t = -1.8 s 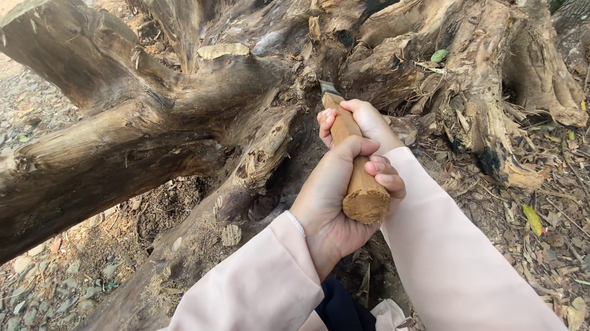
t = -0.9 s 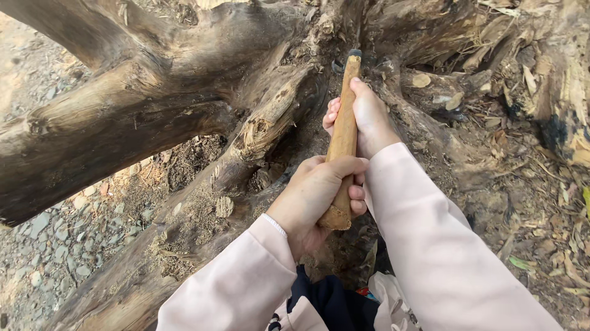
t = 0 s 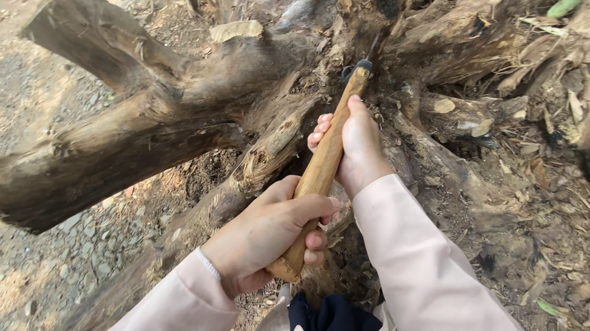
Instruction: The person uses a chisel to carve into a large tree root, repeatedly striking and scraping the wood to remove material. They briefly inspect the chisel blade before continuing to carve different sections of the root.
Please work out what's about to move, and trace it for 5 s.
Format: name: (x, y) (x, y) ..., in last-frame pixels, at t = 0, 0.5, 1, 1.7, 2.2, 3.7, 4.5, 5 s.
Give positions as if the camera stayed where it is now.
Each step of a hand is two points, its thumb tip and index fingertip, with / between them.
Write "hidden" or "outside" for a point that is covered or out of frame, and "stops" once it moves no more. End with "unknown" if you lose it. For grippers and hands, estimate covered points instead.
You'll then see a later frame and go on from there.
wooden-handled chisel: (328, 156) (315, 138) (325, 131) (334, 134) (326, 134) (275, 134) (375, 118) (285, 180)
left hand: (336, 201)/(321, 198) (300, 168)/(293, 172) (311, 157)/(304, 168) (318, 164)/(308, 177) (309, 168)/(303, 177) (236, 156)/(254, 155) (353, 150)/(358, 140) (258, 207)/(271, 194)
right hand: (358, 94)/(334, 112) (356, 85)/(336, 97) (367, 80)/(351, 89) (369, 81)/(352, 94) (367, 83)/(344, 98) (332, 91)/(304, 105) (409, 67)/(385, 85) (326, 129)/(309, 139)

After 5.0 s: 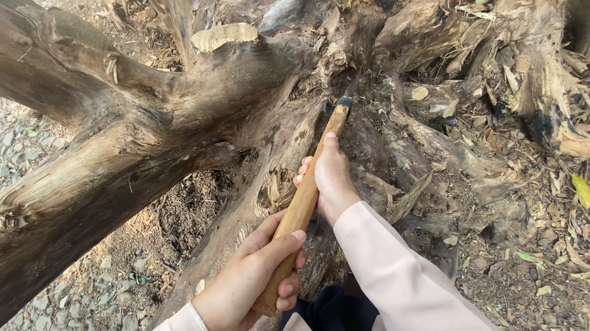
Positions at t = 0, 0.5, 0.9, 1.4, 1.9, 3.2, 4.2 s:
wooden-handled chisel: (306, 195) (318, 185) (338, 181) (352, 155) (338, 155) (360, 150) (365, 145)
left hand: (297, 234)/(297, 214) (322, 230)/(319, 209) (348, 223)/(341, 207) (364, 185)/(360, 190) (341, 175)/(343, 180) (367, 169)/(366, 177) (378, 173)/(353, 163)
right hand: (334, 133)/(314, 146) (343, 117)/(322, 137) (352, 116)/(332, 133) (357, 104)/(343, 123) (354, 98)/(342, 118) (363, 100)/(354, 117) (382, 96)/(347, 103)

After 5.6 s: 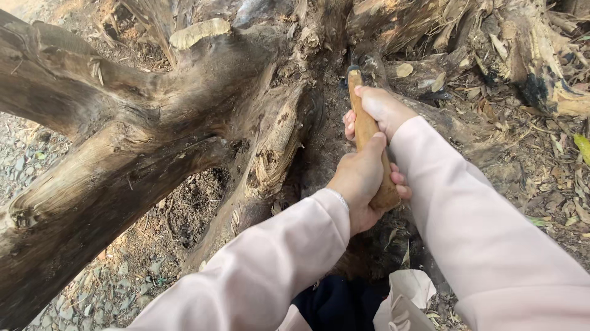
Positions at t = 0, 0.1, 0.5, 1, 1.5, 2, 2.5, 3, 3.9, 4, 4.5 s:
wooden-handled chisel: (366, 129) (368, 131) (350, 133) (334, 186) (337, 212) (328, 203) (342, 189) (367, 180) (334, 197) (330, 192) (324, 179)
left hand: (380, 139)/(388, 161) (385, 138)/(390, 159) (362, 146)/(371, 166) (340, 211)/(345, 229) (338, 234)/(353, 259) (338, 241)/(343, 253) (357, 224)/(360, 240) (391, 211)/(388, 233) (351, 235)/(345, 252) (346, 233)/(340, 248) (329, 212)/(332, 231)
right hand: (358, 90)/(352, 104) (358, 83)/(349, 99) (345, 84)/(340, 98) (335, 137)/(335, 139) (331, 160)/(343, 145) (323, 155)/(333, 142) (334, 142)/(339, 133) (354, 132)/(349, 135) (330, 140)/(321, 145) (329, 137)/(322, 140) (321, 125)/(317, 127)

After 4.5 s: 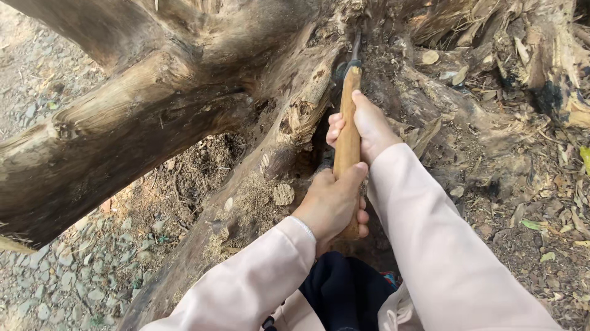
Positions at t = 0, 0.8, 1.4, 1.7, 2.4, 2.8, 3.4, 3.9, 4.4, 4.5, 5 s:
wooden-handled chisel: (348, 143) (366, 135) (356, 146) (348, 150) (367, 152) (375, 152) (362, 155) (372, 141) (376, 132) (365, 140) (366, 131)
left hand: (355, 167)/(354, 187) (384, 156)/(379, 180) (369, 179)/(361, 191) (358, 171)/(354, 190) (368, 171)/(382, 201) (382, 168)/(397, 190) (355, 168)/(379, 196) (379, 152)/(391, 176) (396, 151)/(395, 175) (372, 155)/(383, 176) (389, 160)/(371, 178)
right hand: (350, 92)/(343, 97) (366, 77)/(351, 86) (371, 100)/(358, 108) (367, 100)/(360, 101) (365, 111)/(365, 114) (366, 105)/(366, 110) (360, 108)/(360, 116) (361, 95)/(357, 107) (370, 82)/(360, 99) (359, 90)/(357, 105) (375, 79)/(355, 96)

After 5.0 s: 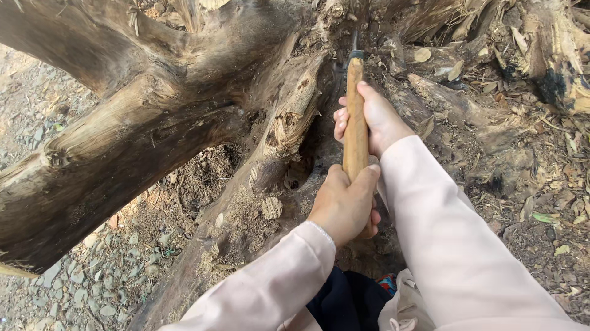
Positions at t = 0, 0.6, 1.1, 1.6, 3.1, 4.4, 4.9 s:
wooden-handled chisel: (355, 136) (371, 156) (378, 165) (388, 146) (369, 159) (351, 151) (351, 153)
left hand: (377, 166)/(362, 184) (400, 193)/(374, 203) (407, 215)/(395, 216) (422, 206)/(402, 202) (410, 203)/(405, 210) (361, 165)/(369, 192) (365, 167)/(368, 193)
right hand: (363, 83)/(344, 101) (374, 100)/(349, 121) (368, 105)/(357, 132) (380, 84)/(360, 107) (354, 102)/(346, 110) (342, 92)/(331, 105) (344, 93)/(332, 106)

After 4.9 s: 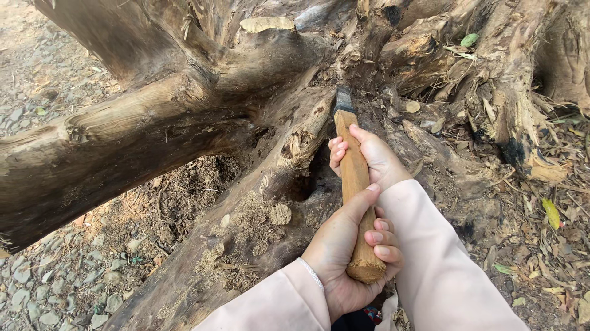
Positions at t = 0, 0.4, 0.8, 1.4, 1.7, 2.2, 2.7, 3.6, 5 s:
wooden-handled chisel: (355, 177) (355, 176) (356, 177) (362, 175) (364, 176) (363, 163) (363, 159) (380, 174) (409, 204)
left hand: (374, 187)/(374, 211) (376, 193)/(377, 215) (376, 194)/(375, 215) (382, 193)/(382, 214) (384, 193)/(386, 214) (378, 168)/(384, 193) (382, 158)/(389, 177) (416, 170)/(416, 192) (461, 243)/(431, 253)
right hand: (351, 124)/(339, 134) (353, 127)/(339, 138) (353, 128)/(339, 136) (357, 127)/(343, 137) (359, 127)/(345, 137) (356, 119)/(344, 129) (351, 113)/(340, 122) (378, 124)/(360, 132) (382, 142)/(376, 163)

